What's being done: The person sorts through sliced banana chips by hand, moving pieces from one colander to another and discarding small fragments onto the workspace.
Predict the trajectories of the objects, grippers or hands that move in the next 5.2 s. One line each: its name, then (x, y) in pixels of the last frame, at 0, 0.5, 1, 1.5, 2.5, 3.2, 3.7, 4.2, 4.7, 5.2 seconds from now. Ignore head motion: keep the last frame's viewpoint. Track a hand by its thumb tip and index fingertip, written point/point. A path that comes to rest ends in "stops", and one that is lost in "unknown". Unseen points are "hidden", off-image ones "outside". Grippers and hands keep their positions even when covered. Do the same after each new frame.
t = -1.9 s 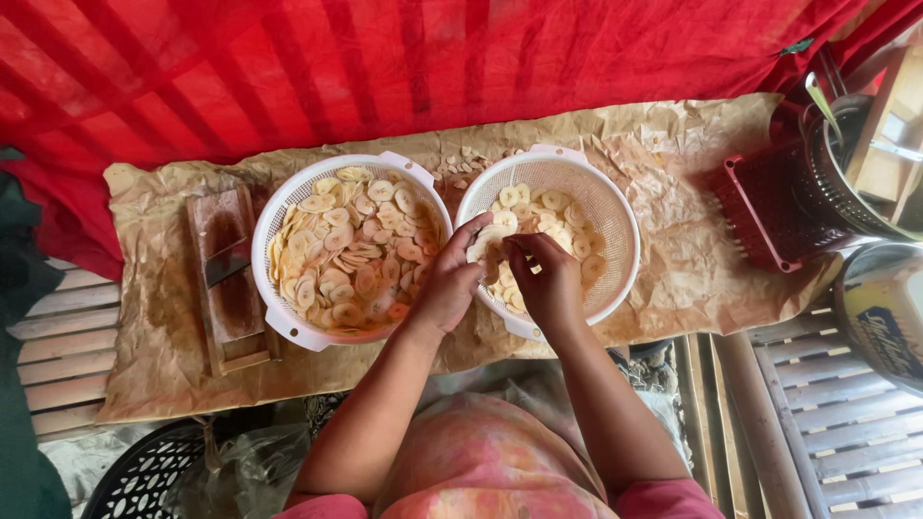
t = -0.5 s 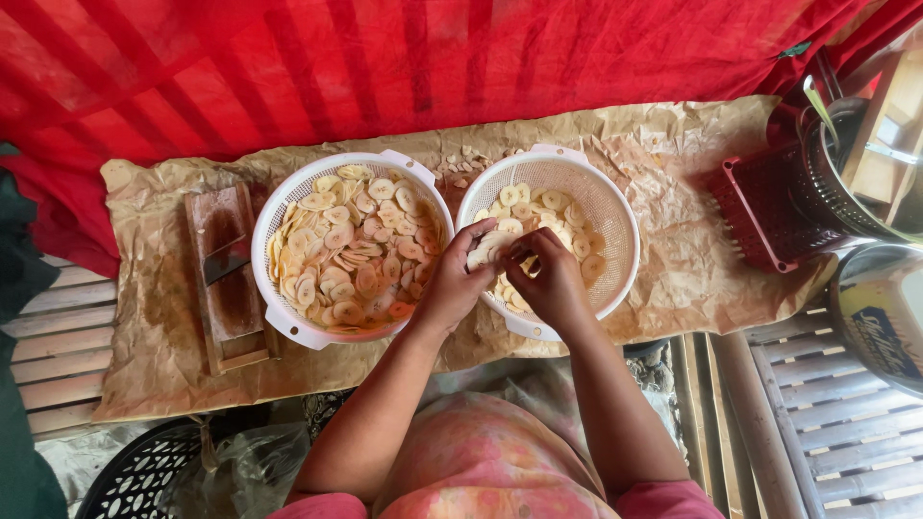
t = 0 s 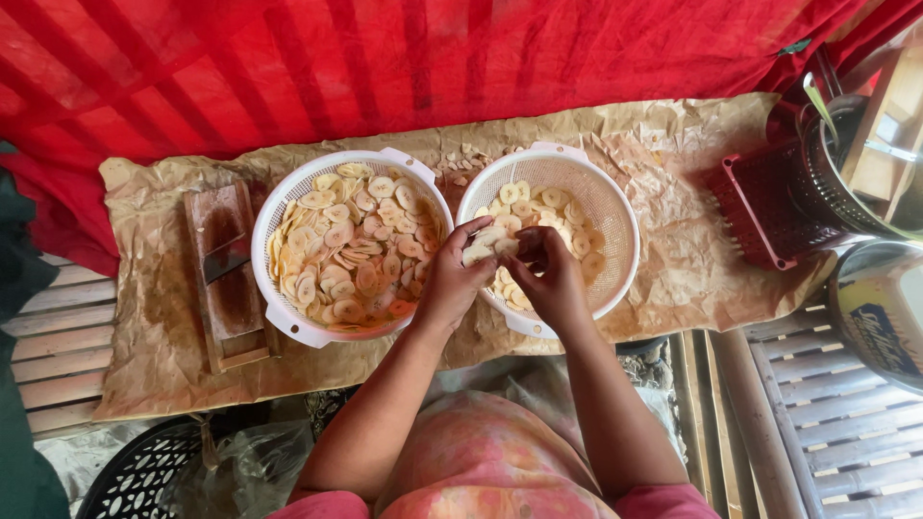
bunch of banana slices: (487, 244) (487, 236) (495, 239) (492, 245) (491, 241) (485, 225) (467, 230) (495, 236) (502, 247) (485, 238)
left hand: (497, 261)/(493, 220) (486, 241)/(485, 218) (481, 273)/(492, 218) (483, 271)/(489, 217) (480, 248)/(485, 216) (466, 235)/(473, 214) (453, 234)/(452, 209) (493, 255)/(487, 243) (494, 249)/(500, 250) (494, 238)/(492, 234)
right hand: (508, 261)/(522, 240) (557, 245)/(549, 230) (490, 287)/(480, 259) (527, 252)/(517, 233) (497, 258)/(508, 235) (542, 246)/(546, 238) (480, 269)/(473, 255) (501, 236)/(506, 221) (505, 260)/(510, 234) (562, 220)/(560, 215)

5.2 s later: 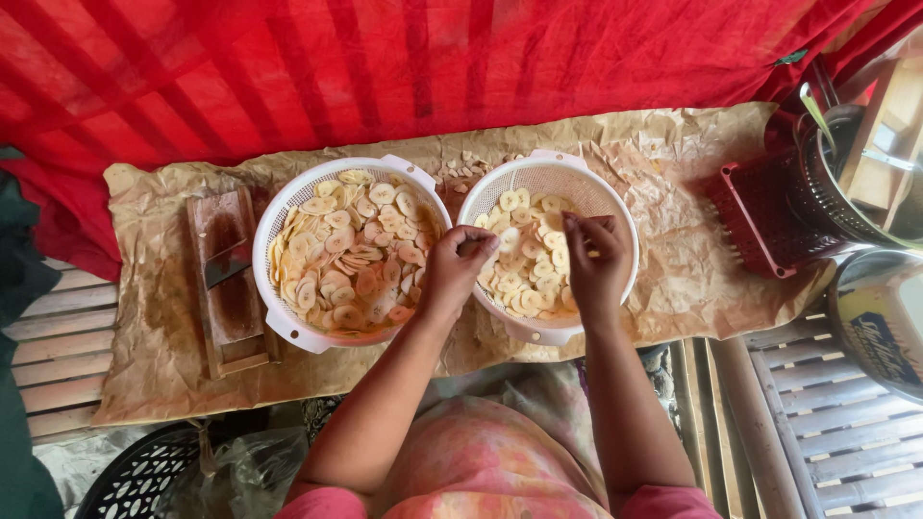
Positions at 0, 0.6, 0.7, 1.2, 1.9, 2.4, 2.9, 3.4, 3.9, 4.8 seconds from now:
bunch of banana slices: (487, 242) (500, 237) (499, 239) (514, 240) (544, 246) hidden hidden hidden hidden hidden
bunch of banana slices: hidden hidden hidden hidden hidden hidden (351, 220) (452, 228) (475, 241) (482, 230)
left hand: (497, 242)/(494, 239) (498, 249)/(503, 213) (494, 251)/(500, 212) (501, 232)/(513, 239) (532, 234)/(550, 205) (350, 258)/(378, 238) (360, 236)/(358, 213) (439, 236)/(460, 221) (451, 229)/(484, 229) (467, 231)/(485, 204)
right hand: (564, 225)/(561, 219) (513, 260)/(509, 239) (515, 259)/(510, 241) (530, 244)/(531, 235) (603, 224)/(610, 219) (611, 234)/(609, 225) (564, 243)/(559, 236) (452, 259)/(451, 231) (499, 258)/(504, 243) (501, 251)/(500, 230)

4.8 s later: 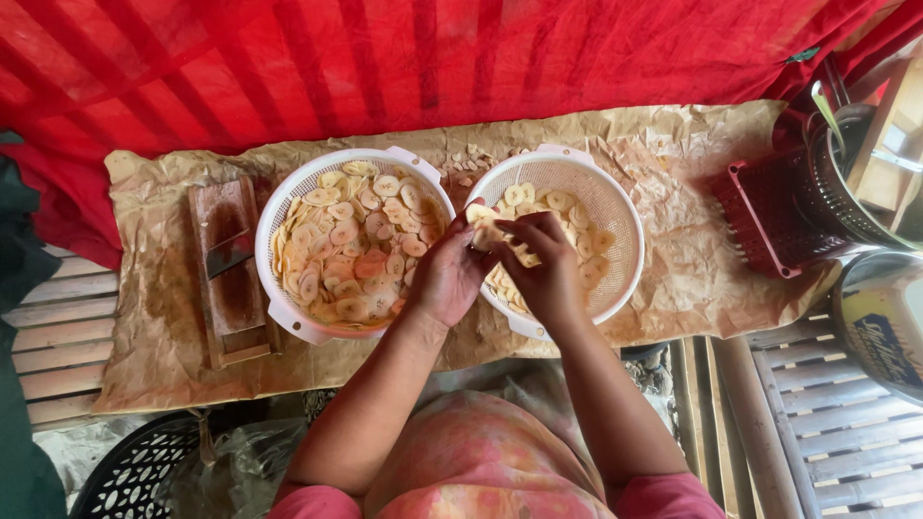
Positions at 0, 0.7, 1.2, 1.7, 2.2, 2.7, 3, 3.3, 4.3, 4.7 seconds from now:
left hand: (467, 225)/(487, 197) (479, 231)/(487, 207) (480, 229)/(486, 210) (485, 232)/(493, 215) (478, 240)/(484, 204) (488, 241)/(491, 207) (501, 252)/(493, 208) (503, 256)/(496, 212) (492, 258)/(490, 209) (514, 244)/(502, 209)
right hand: (502, 246)/(501, 224) (495, 253)/(502, 236) (514, 256)/(520, 235) (512, 263)/(512, 248) (494, 258)/(493, 234) (501, 260)/(500, 231) (508, 266)/(507, 238) (507, 268)/(504, 240) (531, 258)/(524, 240) (553, 245)/(548, 232)

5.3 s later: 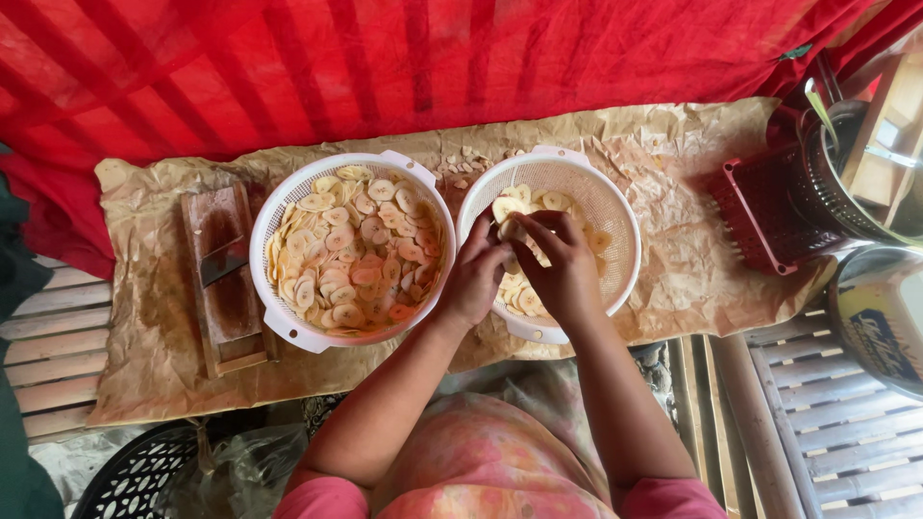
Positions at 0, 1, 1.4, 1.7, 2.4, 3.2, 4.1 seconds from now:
bunch of banana slices: (509, 216) (500, 217) (487, 211) (506, 207) (506, 221) (496, 228) (502, 231)
left hand: (504, 247)/(507, 203) (490, 238)/(503, 208) (476, 219)/(486, 192) (497, 219)/(503, 197) (503, 249)/(500, 204) (476, 229)/(494, 221) (481, 235)/(501, 229)
right hand: (514, 247)/(519, 215) (506, 252)/(518, 227) (551, 242)/(549, 231) (512, 244)/(521, 223) (519, 226)/(518, 214) (498, 247)/(499, 219) (517, 240)/(514, 227)

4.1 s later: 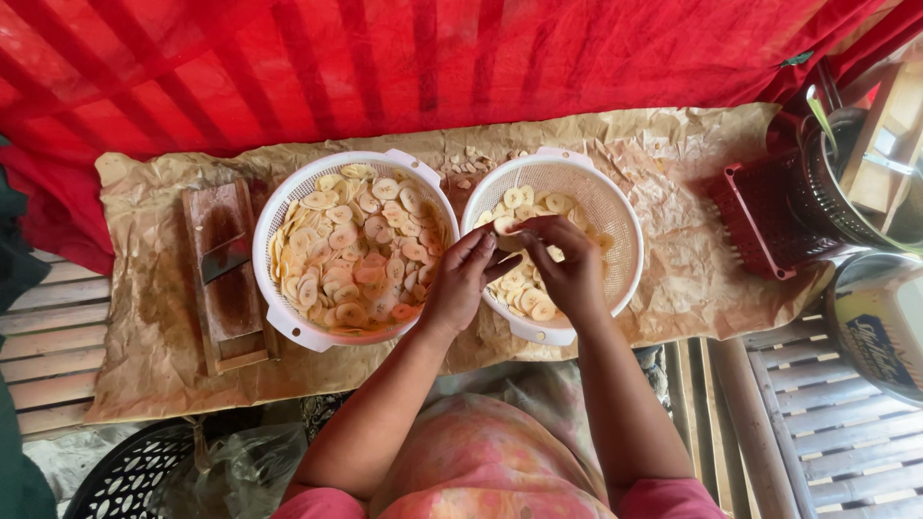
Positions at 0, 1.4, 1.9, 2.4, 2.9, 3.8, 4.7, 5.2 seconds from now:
bunch of banana slices: (508, 232) (525, 230) (537, 224) (545, 236) (539, 231) hidden hidden hidden
bunch of banana slices: hidden hidden hidden hidden hidden (379, 226) (453, 218) (497, 227)
left hand: (487, 236)/(506, 230) (525, 247)/(524, 234) (532, 241)/(535, 230) (548, 254)/(540, 236) (529, 238)/(525, 231) (394, 236)/(370, 216) (453, 234)/(455, 195) (501, 249)/(495, 207)
right hand: (523, 242)/(520, 229) (538, 250)/(537, 234) (545, 244)/(548, 228) (557, 242)/(557, 234) (600, 233)/(594, 231) (555, 252)/(555, 243) (532, 231)/(517, 211) (510, 237)/(511, 220)

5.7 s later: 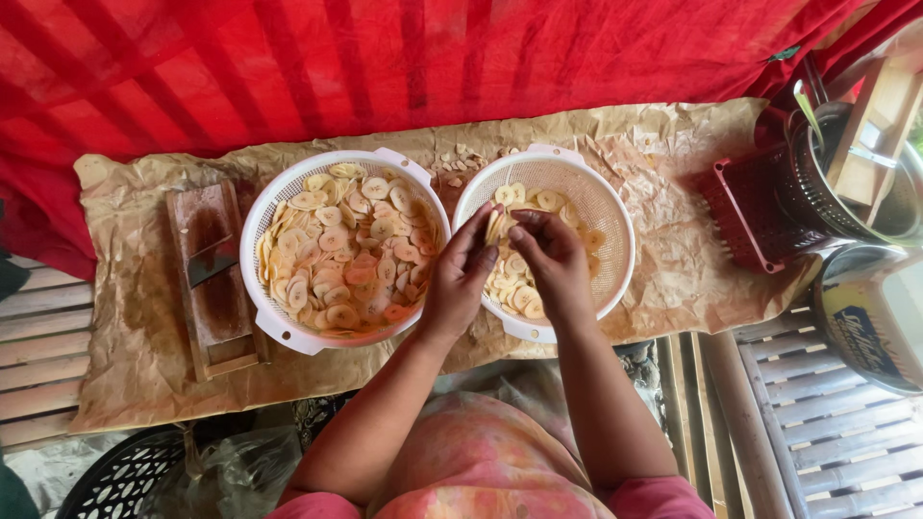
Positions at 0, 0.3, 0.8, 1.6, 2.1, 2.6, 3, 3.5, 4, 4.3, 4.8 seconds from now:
bunch of banana slices: (498, 226) (500, 231) (501, 233) (499, 238) (482, 230) (497, 234) (501, 235) (497, 231) (482, 224) (515, 238) hidden
left hand: (495, 248)/(488, 207) (504, 252)/(497, 208) (500, 252)/(500, 213) (493, 251)/(506, 220) (472, 238)/(484, 212) (502, 250)/(503, 217) (507, 251)/(502, 216) (479, 232)/(491, 215) (479, 229)/(483, 214) (513, 254)/(517, 227) (515, 233)/(519, 209)
right hand: (516, 233)/(517, 218) (514, 234)/(514, 218) (512, 243)/(514, 221) (509, 242)/(512, 223) (526, 248)/(525, 227) (514, 239)/(512, 222) (520, 242)/(514, 223) (515, 247)/(518, 222) (539, 231)/(539, 224) (530, 238)/(527, 225) (556, 238)/(550, 230)

